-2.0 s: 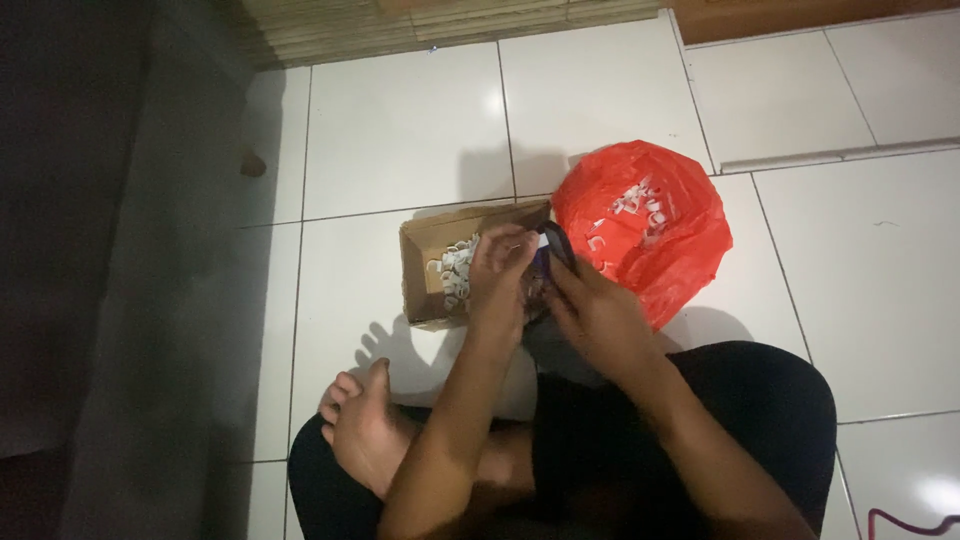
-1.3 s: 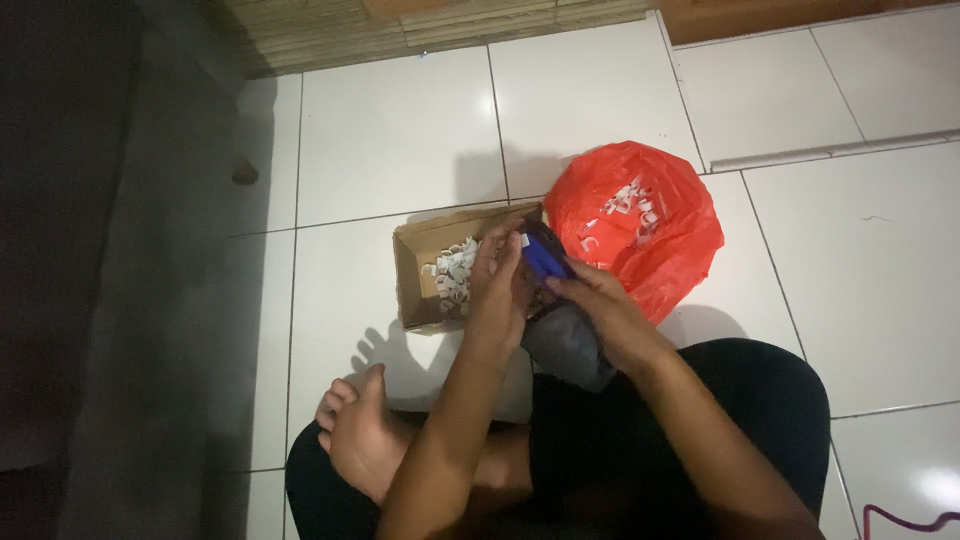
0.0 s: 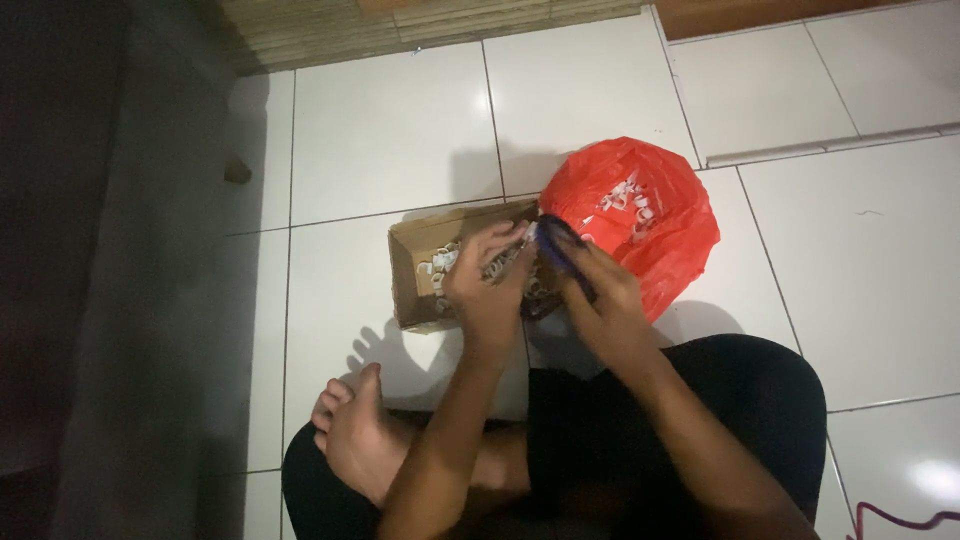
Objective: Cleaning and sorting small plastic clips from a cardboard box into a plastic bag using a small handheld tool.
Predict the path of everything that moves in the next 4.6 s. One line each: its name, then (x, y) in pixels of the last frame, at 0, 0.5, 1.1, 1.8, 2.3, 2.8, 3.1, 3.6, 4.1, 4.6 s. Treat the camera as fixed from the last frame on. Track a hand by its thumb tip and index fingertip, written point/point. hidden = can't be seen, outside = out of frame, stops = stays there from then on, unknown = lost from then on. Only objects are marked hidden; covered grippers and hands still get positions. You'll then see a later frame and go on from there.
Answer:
blue and grey cloth mitt: (562, 266) (561, 264) (568, 264) (574, 264) (571, 263) (565, 268) (565, 268) (568, 268) (594, 263) (578, 266)
small white plastic clip: (530, 233) (530, 231) (542, 231) (542, 233) (546, 240) (533, 242) (534, 245) (539, 245) (569, 248) (552, 238)
left hand: (535, 240)/(511, 219) (533, 239)/(522, 233) (541, 246)/(543, 233) (541, 249)/(535, 228) (543, 243)/(536, 233) (534, 247)/(526, 239) (535, 247)/(528, 237) (546, 248)/(542, 226) (561, 257)/(561, 239) (552, 251)/(547, 233)
right hand: (559, 275)/(551, 245) (553, 279)/(549, 248) (566, 281)/(558, 244) (569, 275)/(561, 244) (569, 277)/(564, 249) (555, 284)/(557, 250) (559, 282)/(558, 251) (560, 280)/(562, 250) (571, 262)/(579, 241) (562, 271)/(562, 245)

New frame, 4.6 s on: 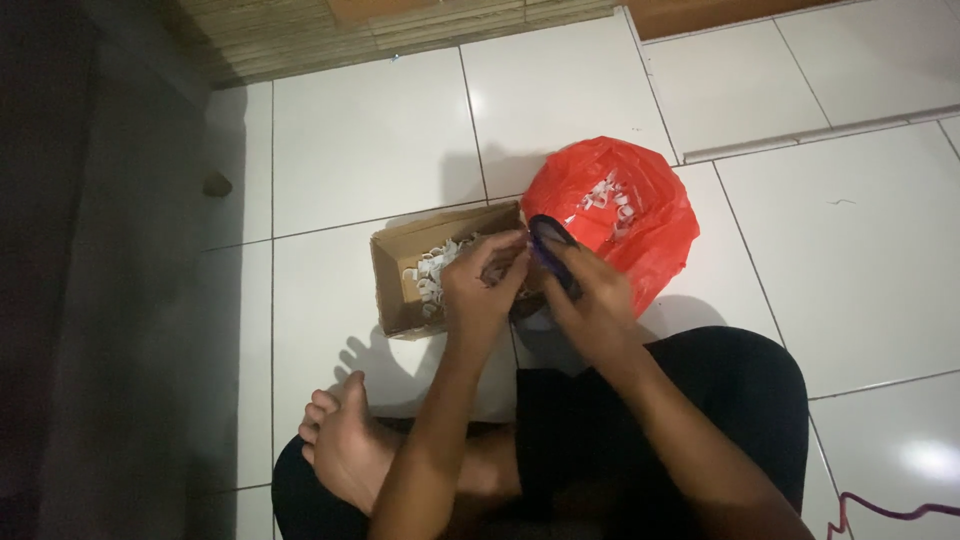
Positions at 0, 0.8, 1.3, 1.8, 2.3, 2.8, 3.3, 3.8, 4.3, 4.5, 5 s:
blue and grey cloth mitt: (554, 267) (552, 267) (552, 266) (548, 265) (553, 267) (546, 272) (547, 265) (542, 267) (544, 266) (567, 260) (816, 223)
left hand: (529, 253)/(523, 235) (518, 243)/(518, 231) (526, 250)/(525, 231) (521, 244)/(516, 235) (528, 249)/(525, 244) (524, 250)/(520, 250) (520, 251)/(521, 245) (517, 246)/(512, 231) (520, 249)/(523, 232) (511, 249)/(510, 230) (545, 268)/(549, 243)
right hand: (539, 273)/(537, 247) (541, 271)/(539, 241) (539, 274)/(537, 237) (538, 277)/(537, 240) (542, 280)/(544, 243) (537, 281)/(534, 246) (541, 282)/(538, 240) (534, 283)/(531, 241) (541, 281)/(535, 240) (566, 259)/(568, 218) (846, 204)/outside

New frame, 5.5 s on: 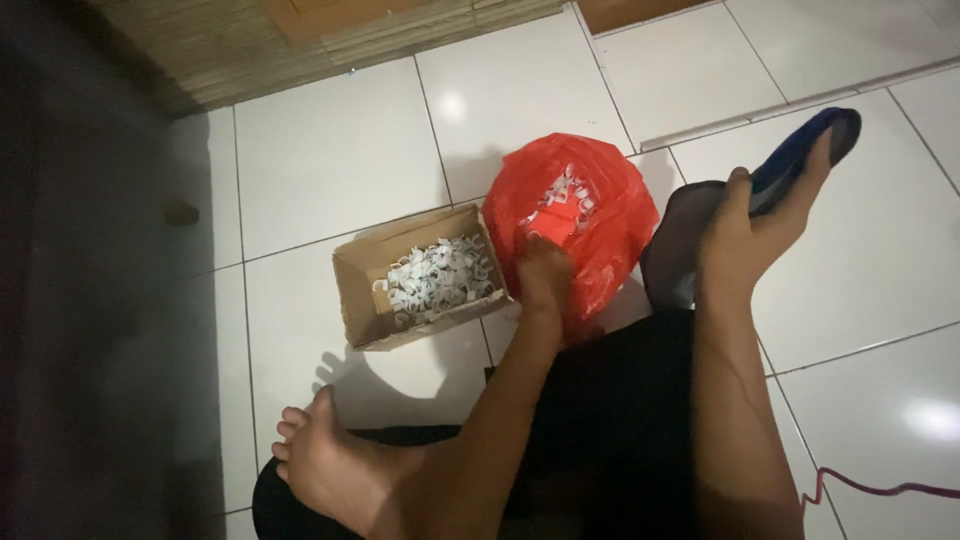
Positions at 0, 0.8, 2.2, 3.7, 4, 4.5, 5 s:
blue and grey cloth mitt: (758, 192) (566, 232) (542, 275) (493, 271) (493, 271) (506, 289) (507, 295)
left hand: (551, 254)/(536, 240) (473, 263)/(456, 255) (458, 248)/(454, 238) (466, 248)/(449, 228) (470, 246)/(446, 231) (467, 250)/(464, 225) (467, 254)/(474, 240)
right hand: (738, 183)/(818, 131) (555, 237)/(559, 194) (494, 288)/(475, 254) (489, 293)/(480, 267) (485, 296)/(475, 263) (507, 287)/(492, 266) (509, 285)/(497, 271)

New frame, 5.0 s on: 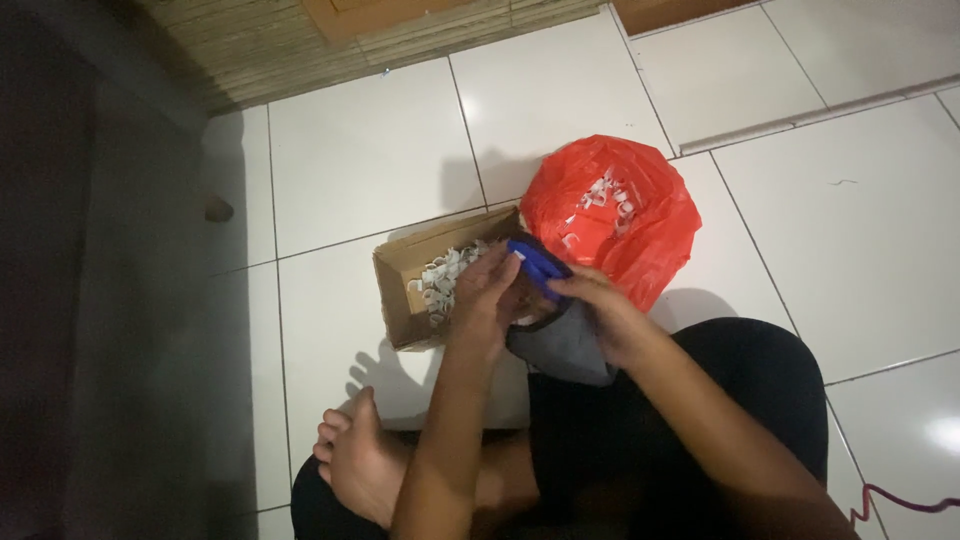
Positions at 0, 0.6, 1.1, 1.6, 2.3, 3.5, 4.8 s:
blue and grey cloth mitt: (550, 299) (541, 283) (559, 272) (552, 273) (552, 274) (557, 274) (559, 281)
left hand: (513, 257)/(518, 243) (513, 248)/(505, 240) (518, 254)/(501, 228) (519, 259)/(500, 229) (510, 261)/(500, 229) (534, 264)/(515, 250) (534, 268)/(509, 256)
right hand: (553, 289)/(540, 274) (538, 300)/(531, 266) (544, 280)/(534, 242) (542, 284)/(530, 244) (539, 284)/(531, 245) (544, 280)/(529, 243) (540, 287)/(530, 257)

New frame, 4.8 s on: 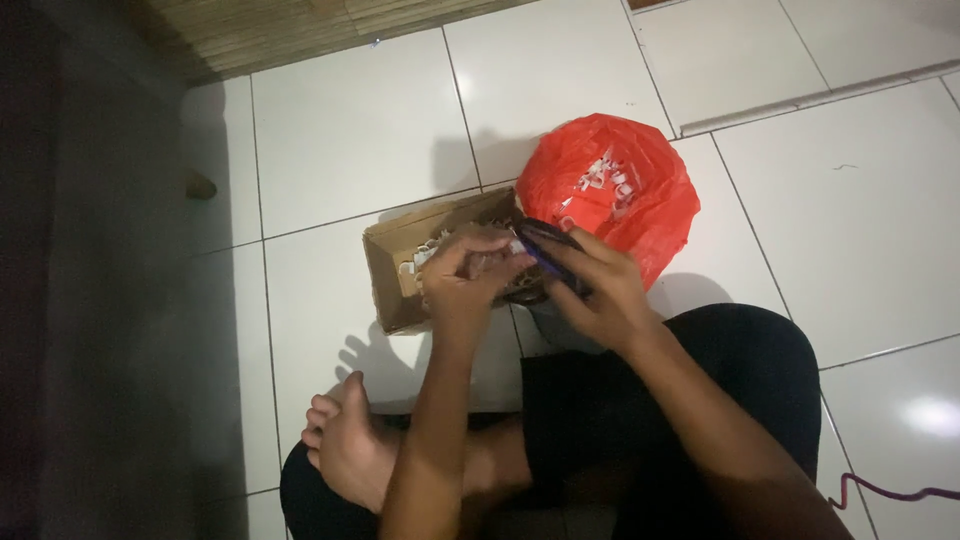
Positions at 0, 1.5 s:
left hand: (531, 254)/(505, 240) (504, 245)/(493, 241)

